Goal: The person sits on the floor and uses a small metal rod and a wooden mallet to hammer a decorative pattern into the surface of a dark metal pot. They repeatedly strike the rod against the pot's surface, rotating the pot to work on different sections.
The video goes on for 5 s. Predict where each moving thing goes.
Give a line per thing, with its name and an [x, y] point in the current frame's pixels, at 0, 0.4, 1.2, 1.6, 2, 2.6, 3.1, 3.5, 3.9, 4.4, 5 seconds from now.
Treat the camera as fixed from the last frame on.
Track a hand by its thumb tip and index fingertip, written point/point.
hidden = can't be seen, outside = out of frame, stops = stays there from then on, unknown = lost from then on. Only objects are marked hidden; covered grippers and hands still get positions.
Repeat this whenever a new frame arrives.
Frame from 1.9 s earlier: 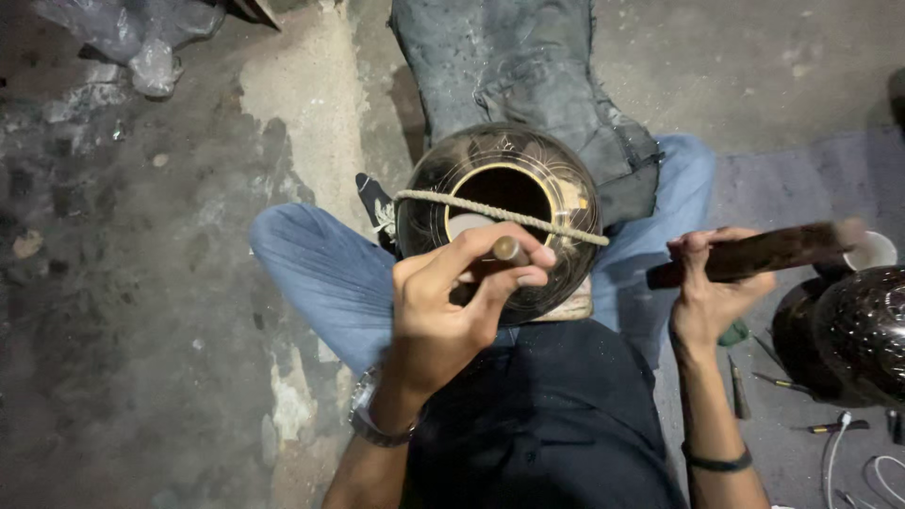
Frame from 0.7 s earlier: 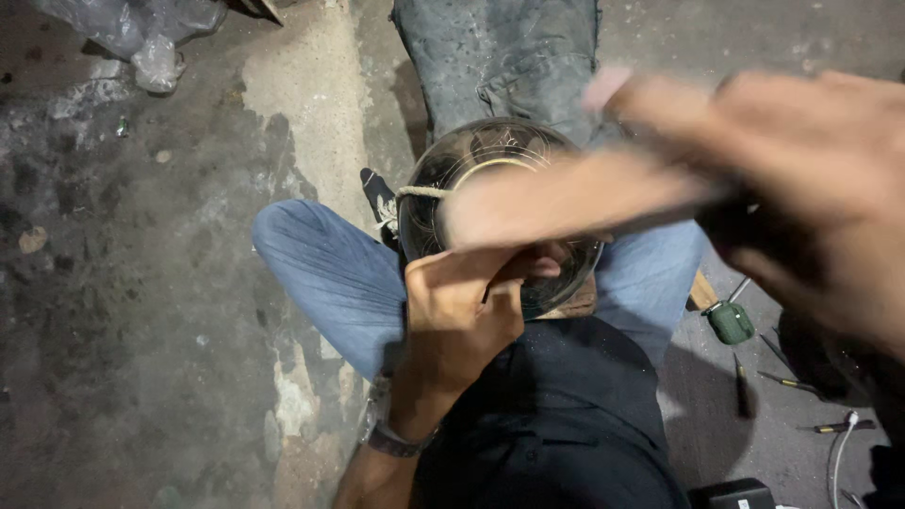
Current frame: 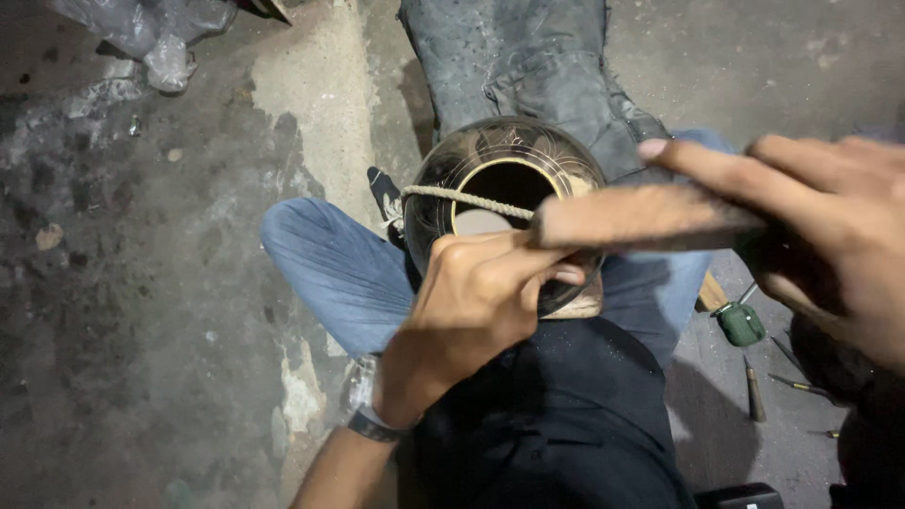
small metal chisel rod with red band: hidden [615, 261] [603, 233] [639, 265] [634, 268] [620, 260] [608, 254] [615, 271] [352, 218] [347, 235] [491, 288]
wooden mallet stick: [679, 221] [710, 255] [834, 217] [827, 236] [839, 220] [683, 215] [778, 200] [723, 254] [727, 134] [721, 155] [744, 78]
left hand: [556, 259]/[581, 238] [562, 256]/[630, 244] [540, 243]/[599, 208] [601, 279]/[668, 250] [571, 273]/[643, 238] [543, 274]/[569, 250] [551, 275]/[600, 246] [545, 269]/[588, 246] [366, 213]/[332, 204] [385, 232]/[350, 218] [503, 271]/[507, 267]
right hand: [752, 242]/[714, 148] [722, 265]/[739, 210] [760, 238]/[811, 138] [708, 247]/[755, 167] [745, 229]/[816, 126] [714, 221]/[686, 136] [753, 253]/[720, 170] [716, 244]/[721, 207] [642, 181]/[657, 141] [644, 195]/[664, 157] [648, 142]/[683, 55]

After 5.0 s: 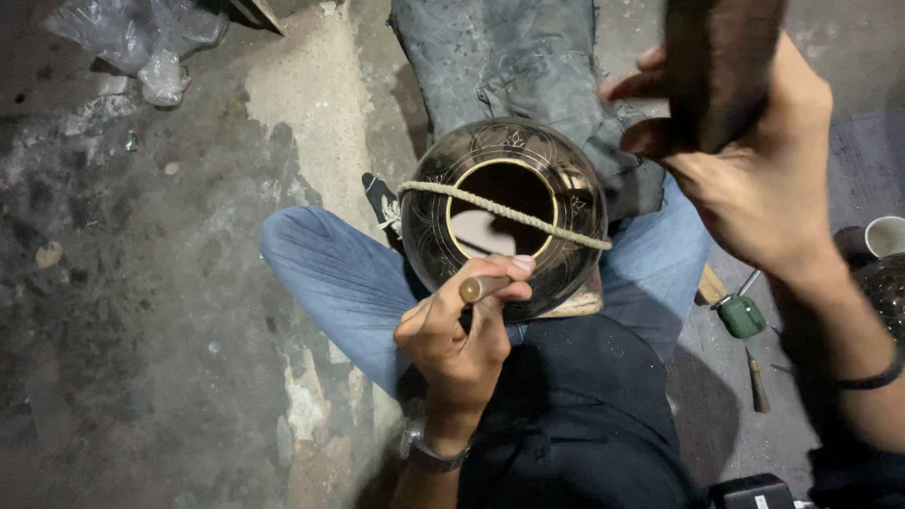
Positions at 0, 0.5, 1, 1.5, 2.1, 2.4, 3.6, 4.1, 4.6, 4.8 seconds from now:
wooden mallet stick: [721, 68] [484, 277] [496, 290] [498, 317] [489, 299] [502, 314] [512, 310] [541, 291] [523, 311] [510, 316]
left hand: [496, 268]/[500, 264] [497, 282]/[507, 276] [502, 294]/[499, 290] [507, 310]/[487, 296] [510, 300]/[493, 291] [510, 299]/[497, 294] [520, 292]/[511, 292] [510, 301]/[507, 298] [511, 293]/[510, 291] [510, 289]/[512, 287]
right hand: [632, 135]/[661, 49] [584, 213]/[473, 172] [553, 236]/[429, 223] [582, 235]/[450, 240] [575, 205]/[441, 218] [570, 225]/[429, 243] [590, 250]/[466, 248] [619, 235]/[504, 219] [593, 228]/[479, 215] [588, 244]/[482, 236]

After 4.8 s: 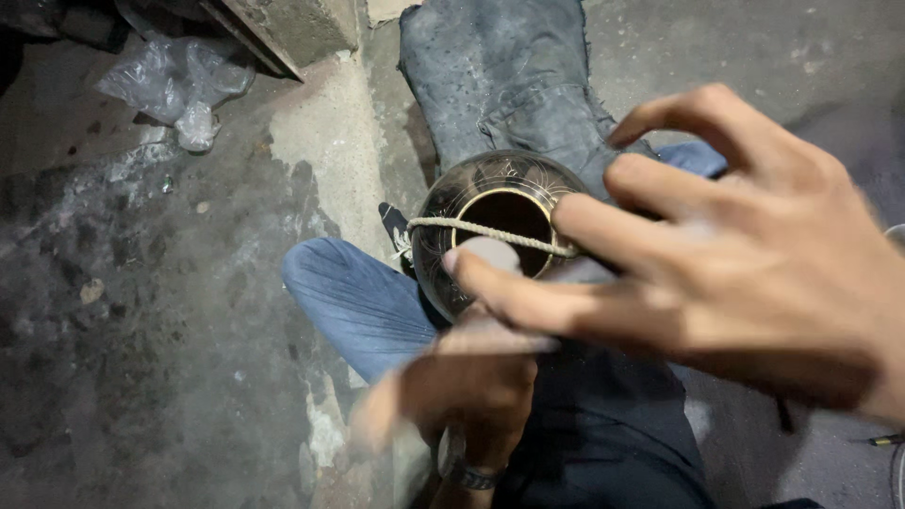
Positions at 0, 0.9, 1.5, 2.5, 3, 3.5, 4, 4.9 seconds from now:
wooden mallet stick: [502, 332] [531, 298] [559, 250] [628, 243] [700, 187] [563, 246] [481, 307] [516, 327]
left hand: [511, 310]/[514, 308] [510, 313]/[518, 307] [516, 300]/[530, 288] [526, 298]/[551, 284] [507, 282]/[526, 272] [501, 291]/[525, 282] [488, 319]/[489, 307] [516, 321]/[502, 318]
right hand: [571, 266]/[474, 262] [568, 243]/[470, 213] [630, 219]/[536, 193] [684, 251]/[608, 169] [712, 238]/[682, 151] [648, 230]/[570, 167] [558, 261]/[448, 245] [588, 278]/[476, 271]

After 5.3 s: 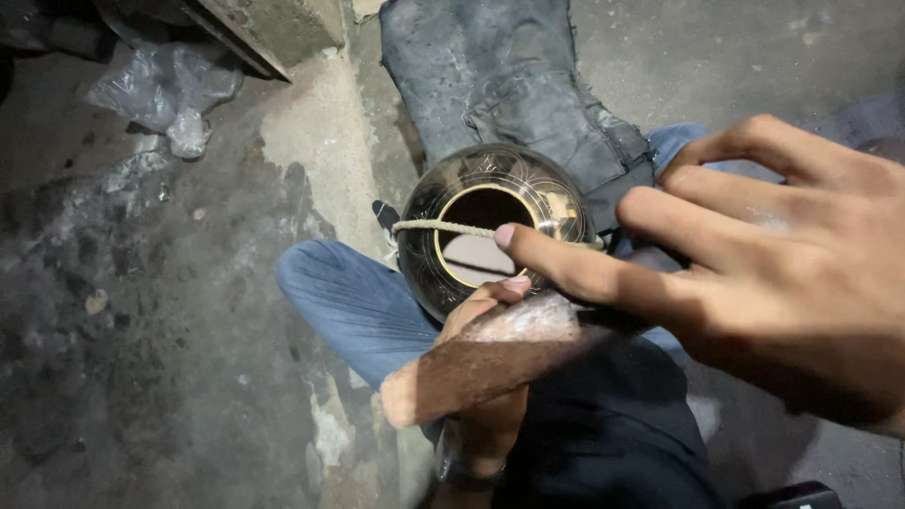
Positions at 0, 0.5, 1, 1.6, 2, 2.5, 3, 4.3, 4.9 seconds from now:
small metal chisel rod with red band: hidden hidden [377, 320] [374, 312] [392, 303] [409, 301] [396, 331] [402, 271] [430, 238]
wooden mallet stick: [534, 332] [512, 324] [718, 169] [741, 261] [744, 279] [766, 324] stops
dark engraved metal pot: [493, 238] [493, 238] [493, 238] [493, 238] [493, 238] [493, 238] [485, 264] [492, 111] [492, 111]
beige rope loop: [474, 230] [474, 230] [474, 230] [474, 230] [474, 230] [474, 230] [448, 275] [437, 306] [506, 129]
left hand: [512, 313]/[495, 306] [515, 322]/[495, 314] [394, 316]/[379, 304] [382, 307]/[368, 310] [412, 294]/[394, 301] [443, 305]/[419, 295] [430, 334]/[399, 303] [448, 269]/[392, 275] [467, 215]/[430, 211]
right hand: [635, 298]/[520, 254] [596, 269]/[494, 228] [712, 206]/[715, 91] [710, 267]/[762, 226] [711, 280]/[760, 246] [694, 202]/[710, 167] [582, 237]/[602, 165] [531, 305]/[522, 263] [613, 53]/[617, 36]

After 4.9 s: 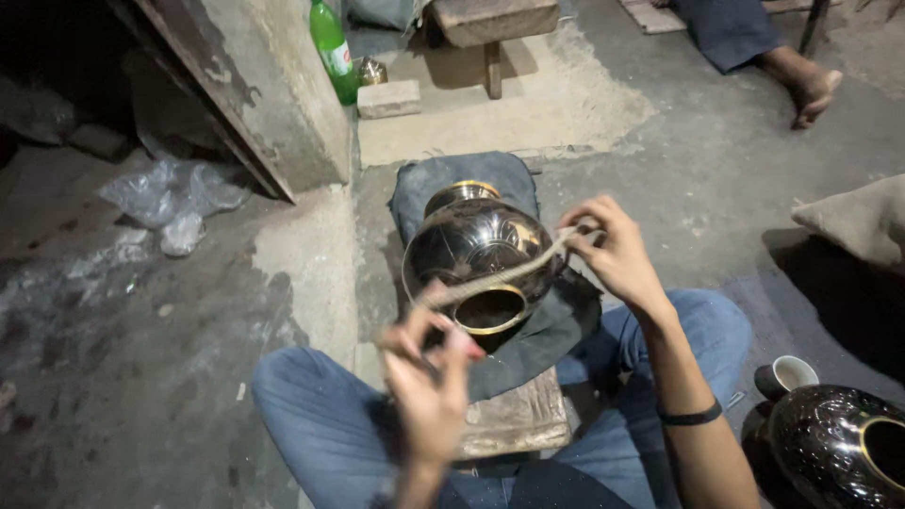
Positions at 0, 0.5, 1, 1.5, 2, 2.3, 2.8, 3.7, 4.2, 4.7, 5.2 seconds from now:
small metal chisel rod with red band: [431, 353] [353, 268] [380, 315] [399, 331] [396, 379] [394, 416] [361, 436] [355, 434] [362, 400] [370, 424] [399, 406]
dark engraved metal pot: [484, 260] [484, 260] [484, 260] [484, 260] [484, 260] [484, 260] [484, 260] [484, 260] [484, 260] [484, 260] [484, 327]
beige rope loop: [502, 277] [418, 219] [389, 285] [415, 302] stops
low wooden bench with gray cloth padding: [495, 336] [495, 336] [495, 336] [485, 322] [484, 327] [484, 316] [475, 308] stops
left hand: [464, 337]/[434, 332] [378, 260]/[354, 243] [423, 319]/[385, 286] [422, 337]/[401, 324] [420, 386]/[395, 382] [425, 414]/[401, 412] [379, 416]/[373, 429] [362, 415]/[354, 430] [355, 406]/[355, 388] [426, 448]/[372, 422] [473, 410]/[415, 402]
right hand: [569, 234]/[571, 223] [522, 195]/[513, 193] [529, 219]/[521, 212] [529, 263]/[540, 252] [545, 306]/[555, 295] [562, 340]/[569, 330] [638, 341]/[621, 332] [613, 333]/[614, 324] [636, 381]/[649, 367] [591, 423]/[629, 334] [521, 406]/[591, 308]

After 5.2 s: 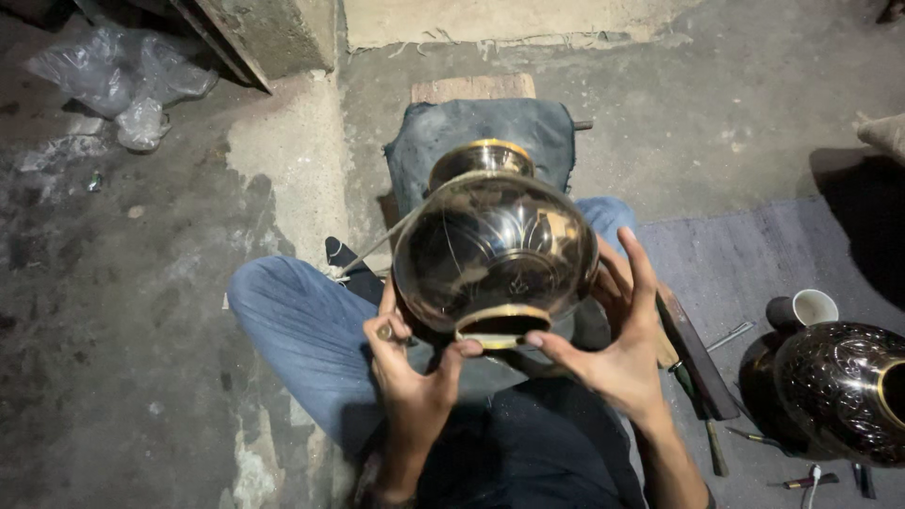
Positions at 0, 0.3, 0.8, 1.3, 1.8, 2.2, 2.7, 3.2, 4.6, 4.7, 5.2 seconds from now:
small metal chisel rod with red band: [392, 335] [387, 335] [359, 341] [382, 280] [521, 250] [546, 252] [555, 254] [564, 256] hidden hidden [420, 288]
wooden mallet stick: [696, 356] [696, 356] [681, 330] [737, 286] [720, 276] [659, 270] [519, 256] hidden [213, 334] [119, 371] [103, 355]
left hand: [477, 342]/[411, 331] [457, 339]/[395, 329] [374, 341]/[353, 313] [395, 293]/[377, 246] [502, 269]/[516, 231] [520, 286]/[540, 238] [512, 307]/[522, 277] [515, 272]/[575, 233] [453, 276]/[453, 275] stops
right hand: [533, 343]/[630, 234] [557, 338]/[638, 235] [672, 336]/[698, 320] [702, 279]/[723, 262] [691, 275]/[713, 267] [733, 228]/[735, 175] [679, 245]/[642, 167] [724, 254]/[703, 186] [556, 183]/[416, 189] [559, 174]/[400, 210] [549, 181]/[391, 202]

